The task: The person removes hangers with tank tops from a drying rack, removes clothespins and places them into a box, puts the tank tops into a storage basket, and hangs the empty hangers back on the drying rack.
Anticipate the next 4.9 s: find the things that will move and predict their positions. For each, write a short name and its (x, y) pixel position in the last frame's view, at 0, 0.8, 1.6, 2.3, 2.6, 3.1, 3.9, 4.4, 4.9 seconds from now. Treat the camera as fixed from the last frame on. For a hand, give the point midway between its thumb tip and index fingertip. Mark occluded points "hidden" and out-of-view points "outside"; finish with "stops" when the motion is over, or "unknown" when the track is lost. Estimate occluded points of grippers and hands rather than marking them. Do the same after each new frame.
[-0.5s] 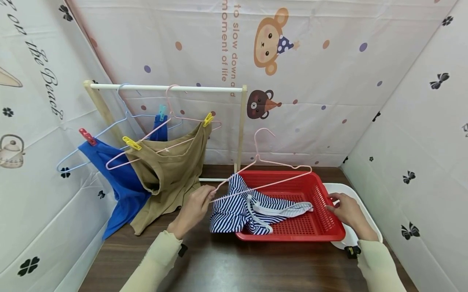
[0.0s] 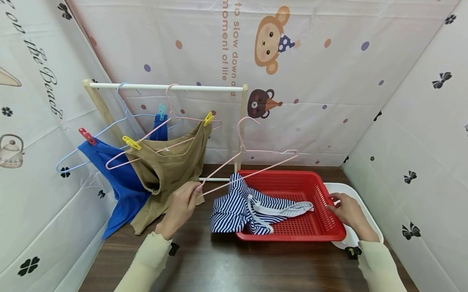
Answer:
pink wire hanger: (246, 162) (222, 151) (190, 142) (186, 141) (196, 137) (210, 129) (224, 125) (225, 131) (225, 131)
left hand: (201, 189) (178, 186) (152, 189) (148, 183) (156, 175) (170, 160) (186, 152) (189, 157) (190, 158)

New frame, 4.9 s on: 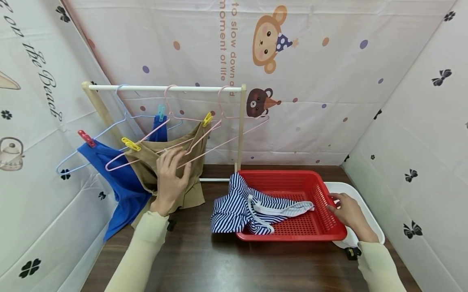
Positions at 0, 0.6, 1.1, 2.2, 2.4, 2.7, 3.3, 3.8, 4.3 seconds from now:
navy striped tank top: (252, 211) (252, 211) (253, 210) (261, 204) (263, 206) (261, 207) (258, 205) (257, 206) (267, 204)
left hand: (189, 158) (223, 195) (228, 210) (258, 188) (266, 198) (260, 196) (233, 196) (236, 193) (261, 187)

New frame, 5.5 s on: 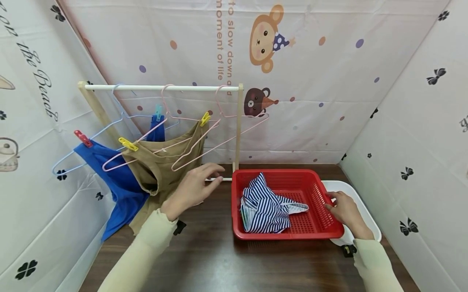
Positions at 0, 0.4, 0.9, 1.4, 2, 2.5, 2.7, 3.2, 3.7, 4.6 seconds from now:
khaki tank top: (165, 174) (165, 174) (165, 174) (165, 174) (167, 179) (169, 178) (169, 178) (170, 180) (170, 177) (174, 185)
yellow clothespin: (128, 144) (128, 144) (128, 144) (128, 144) (132, 148) (134, 149) (134, 149) (134, 149) (131, 149) (129, 162)
left hand: (224, 176) (185, 161) (131, 147) (122, 146) (137, 154) (142, 157) (142, 158) (142, 157) (140, 156) (139, 168)

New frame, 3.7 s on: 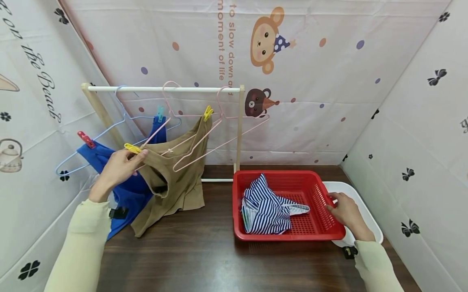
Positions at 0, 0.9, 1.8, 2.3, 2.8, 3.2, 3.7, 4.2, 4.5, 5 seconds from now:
pink wire hanger: (169, 134) (169, 142) (175, 161) (177, 173) (183, 183) (190, 189) (204, 194) (217, 195) (225, 191) (233, 178)
khaki tank top: (173, 177) (177, 184) (178, 191) (182, 193) (185, 194) (192, 197) (202, 204) (212, 209) (218, 208) (216, 204)
yellow clothespin: (208, 113) (206, 120) (211, 141) (213, 152) (220, 163) (229, 171) (244, 179) (260, 183) (268, 181) (275, 167)
yellow clothespin: (133, 149) (131, 162) (135, 179) (138, 188) (145, 195) (153, 197) (166, 197) (181, 195) (188, 192) (193, 183)
left hand: (142, 156) (141, 168) (145, 186) (148, 196) (153, 205) (161, 209) (173, 210) (187, 209) (194, 205) (200, 196)

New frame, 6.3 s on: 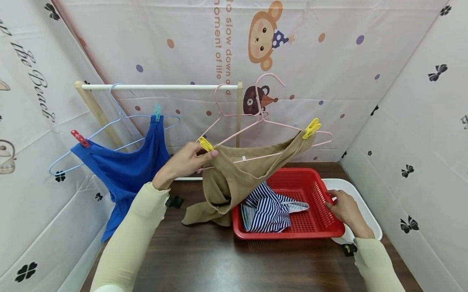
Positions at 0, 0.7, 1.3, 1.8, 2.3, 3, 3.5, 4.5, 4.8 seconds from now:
pink wire hanger: (262, 139) (279, 134) (286, 164) (287, 177) (287, 186) (291, 190) stops
khaki tank top: (238, 177) (258, 174) (268, 196) (270, 201) (268, 204) stops
yellow clothespin: (312, 128) (337, 121) (330, 153) (324, 166) (321, 178) (322, 185) (322, 184) (321, 184) (325, 182)
yellow clothespin: (206, 144) (223, 144) (243, 173) (246, 186) (247, 194) stops
left hand: (216, 158) (234, 156) (251, 183) (252, 196) (253, 204) (253, 206) (251, 208) stops
right hand: (330, 202) (330, 202) (331, 201) (331, 201) (331, 202) (338, 187) (330, 183) (329, 185) (334, 184)

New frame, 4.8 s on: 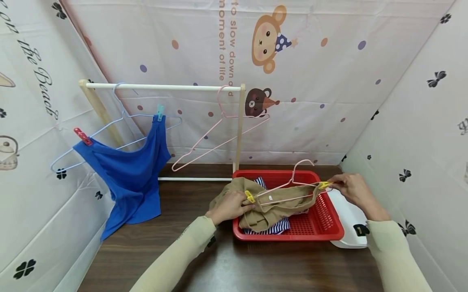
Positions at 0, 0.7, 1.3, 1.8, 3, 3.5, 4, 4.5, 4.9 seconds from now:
yellow clothespin: (325, 185) (345, 179) (343, 198) (340, 203) hidden hidden hidden hidden hidden
right hand: (334, 187) (352, 181) (348, 201) (344, 204) (335, 178) (309, 179) (272, 185) (255, 192) (250, 196)

